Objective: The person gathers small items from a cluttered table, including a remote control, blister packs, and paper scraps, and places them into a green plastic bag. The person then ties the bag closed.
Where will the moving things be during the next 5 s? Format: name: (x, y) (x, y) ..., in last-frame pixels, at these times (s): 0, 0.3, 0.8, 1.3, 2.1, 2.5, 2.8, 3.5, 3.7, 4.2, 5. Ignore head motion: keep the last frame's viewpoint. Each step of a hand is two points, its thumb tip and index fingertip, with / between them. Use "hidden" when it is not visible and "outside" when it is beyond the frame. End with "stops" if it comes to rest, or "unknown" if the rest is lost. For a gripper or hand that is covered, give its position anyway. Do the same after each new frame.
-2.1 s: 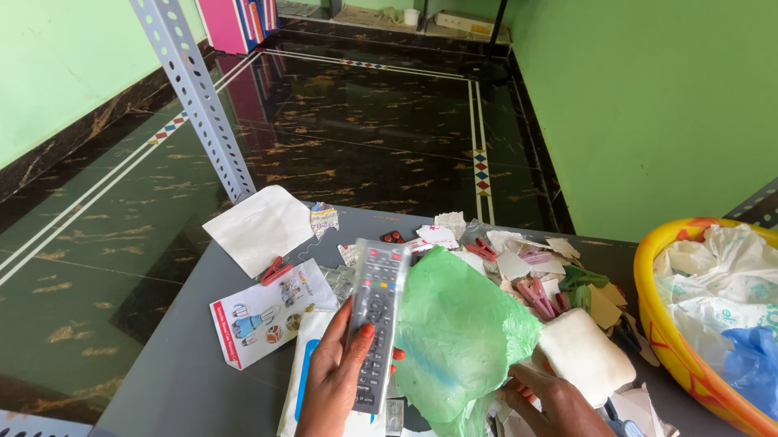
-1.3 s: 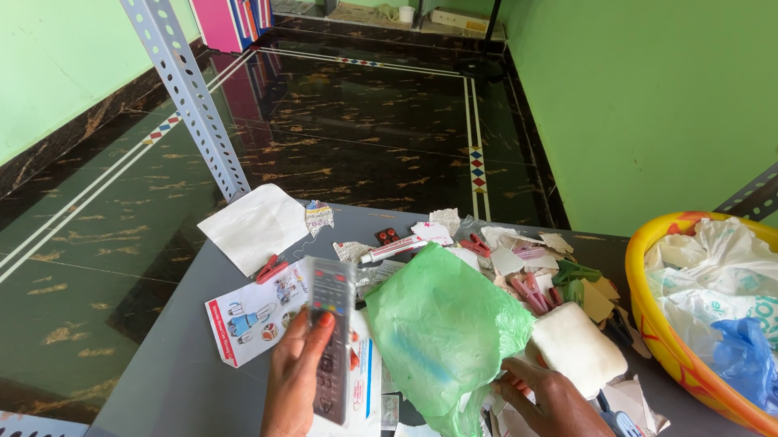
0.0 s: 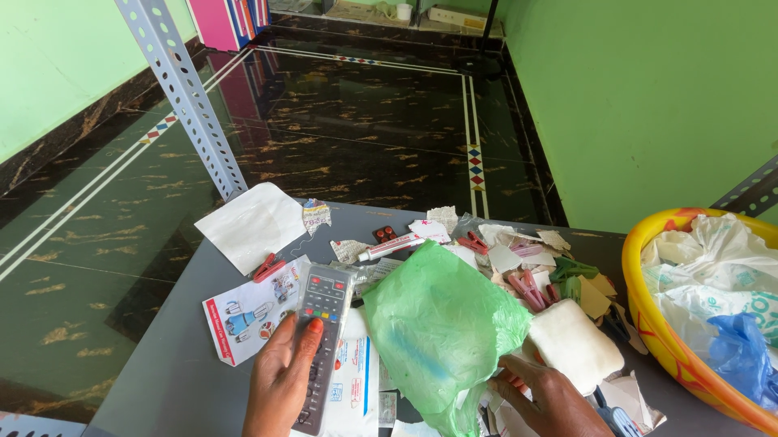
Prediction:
remote control in clear plastic sleeve: (319, 346) (329, 350) (253, 342) (270, 350) (278, 351) (279, 352) (280, 353) (282, 347) (292, 346) (309, 345) (323, 349)
left hand: (317, 325)/(328, 318) (327, 328)/(336, 318) (255, 326)/(230, 324) (272, 330)/(250, 327) (281, 333)/(267, 329) (282, 333)/(269, 332) (284, 333)/(269, 332) (284, 335)/(260, 329) (294, 336)/(270, 328) (311, 334)/(287, 325) (326, 340)/(316, 339)

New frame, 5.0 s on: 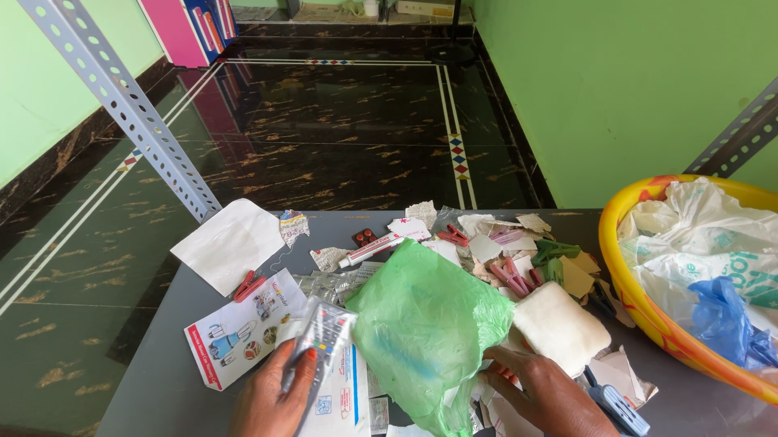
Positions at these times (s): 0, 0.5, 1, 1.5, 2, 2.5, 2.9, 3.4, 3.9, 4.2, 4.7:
left hand: (314, 353)/(305, 352) (315, 353)/(295, 346) (314, 355)/(294, 350) (310, 348)/(295, 346) (309, 345)/(294, 344) (311, 347)/(291, 345) (312, 348)/(291, 347) (311, 349)/(290, 347) (310, 348)/(289, 344) (310, 347)/(291, 344) (312, 349)/(306, 347)

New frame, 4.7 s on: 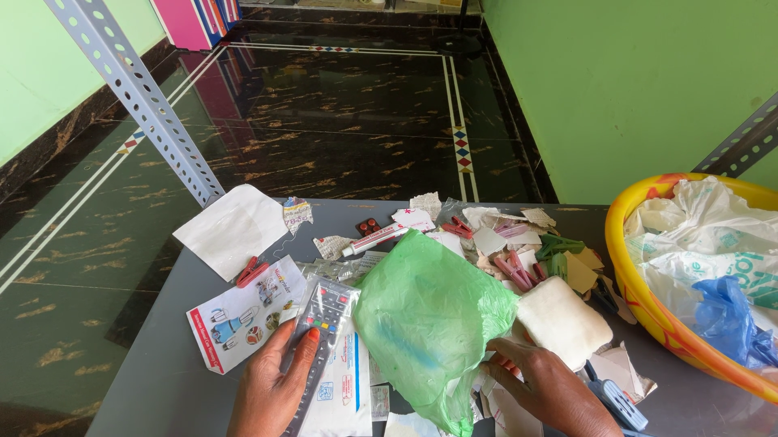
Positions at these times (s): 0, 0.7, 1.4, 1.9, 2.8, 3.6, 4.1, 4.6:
remote control in clear plastic sleeve: (314, 346) (295, 348) (198, 365) (190, 388) stops
green plastic bag: (432, 320) (430, 322) (421, 325) (417, 327) (408, 327) (383, 281) stops
white and blue gauze packet: (339, 379) (339, 379) (339, 379) (339, 379) (299, 352) (349, 314) (456, 351) (447, 330)
left hand: (314, 337)/(307, 334) (290, 328)/(295, 314) (226, 362)/(169, 340) (289, 347)/(264, 333) (269, 327)/(261, 314) (289, 319)/(284, 301) (427, 334)/(422, 312) (376, 316)/(392, 299)
right hand: (491, 372)/(484, 352) (495, 375)/(486, 351) (489, 374)/(484, 351) (490, 374)/(487, 347) (496, 367)/(487, 343) (513, 363)/(497, 326) (498, 361)/(499, 356) (514, 347)/(508, 327)

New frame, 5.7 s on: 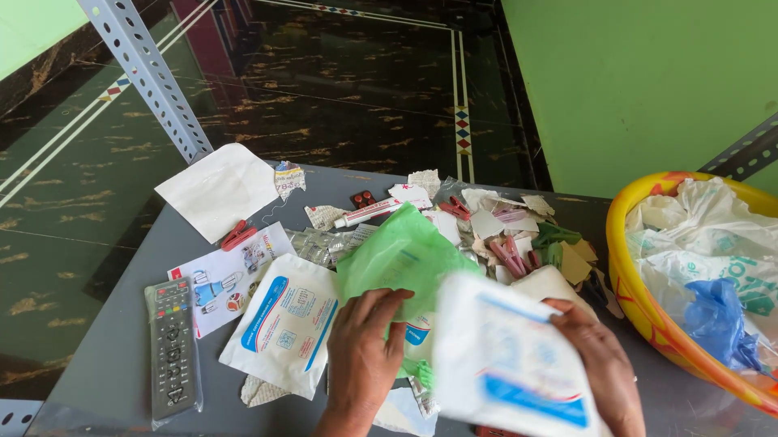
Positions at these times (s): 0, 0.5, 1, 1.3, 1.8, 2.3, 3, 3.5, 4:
green plastic bag: (407, 273) (411, 277) (418, 272) (415, 273) (409, 276) (414, 282) (410, 280) (406, 280) (416, 291)
white and blue gauze packet: (517, 359) (499, 345) (504, 334) (474, 354) (481, 333) (462, 341) hidden hidden hidden
left hand: (400, 320)/(405, 292) (403, 333)/(416, 290) (424, 333)/(427, 308) (437, 327)/(434, 310) (437, 327)/(433, 298) (447, 337)/(446, 317) (447, 337)/(448, 313) (449, 343)/(451, 323) (413, 336)/(405, 307)
right hand: (562, 321)/(543, 308) (556, 312)/(538, 296) (573, 304)/(577, 286) (512, 319)/(523, 291) (505, 329)/(516, 290) (480, 343)/(480, 325) (474, 352)/(486, 325) (478, 340)/(486, 324) (486, 336)/(499, 321)

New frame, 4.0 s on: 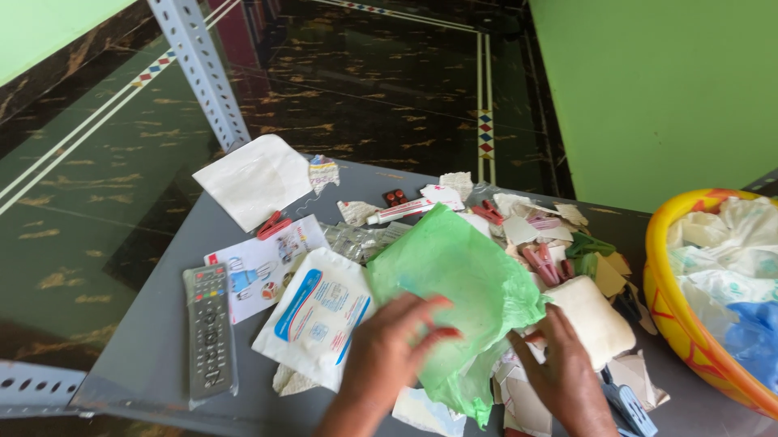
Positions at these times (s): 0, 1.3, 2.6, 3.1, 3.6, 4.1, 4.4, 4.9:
green plastic bag: (452, 291) (472, 308) (440, 280) (449, 270) stops
white and blue gauze packet: (317, 317) (354, 272) (554, 299) (538, 376) (516, 370) (536, 352) (515, 355) (496, 360)
left hand: (449, 336)/(441, 306) (297, 281)/(307, 264) (505, 353)/(476, 303) (458, 320)/(458, 299) (456, 325)/(453, 294) (459, 337)/(459, 300) (465, 332)/(466, 304) (472, 328)/(470, 305)
right hand: (514, 341)/(527, 327) (552, 325)/(553, 312) (614, 316)/(606, 295) (590, 336)/(578, 330) (565, 328)/(554, 323) (600, 316)/(591, 304) (566, 325)/(559, 303) (512, 361)/(520, 315)

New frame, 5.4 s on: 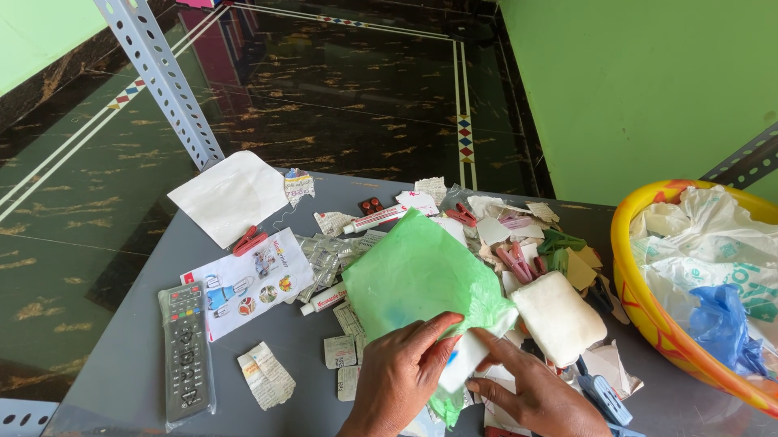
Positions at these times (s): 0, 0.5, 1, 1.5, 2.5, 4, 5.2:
green plastic bag: (421, 279) (424, 281) (429, 285) (430, 295) (430, 295) (438, 316) outside
left hand: (454, 339)/(455, 316) (451, 337)/(453, 315) (460, 343)/(457, 312) (442, 344)/(438, 312) outside/(437, 402) (438, 415)/(435, 386) outside
right hand: (471, 389)/(470, 324) (478, 374)/(463, 326) (470, 376)/(459, 334) (517, 340)/(504, 324) outside outside outside

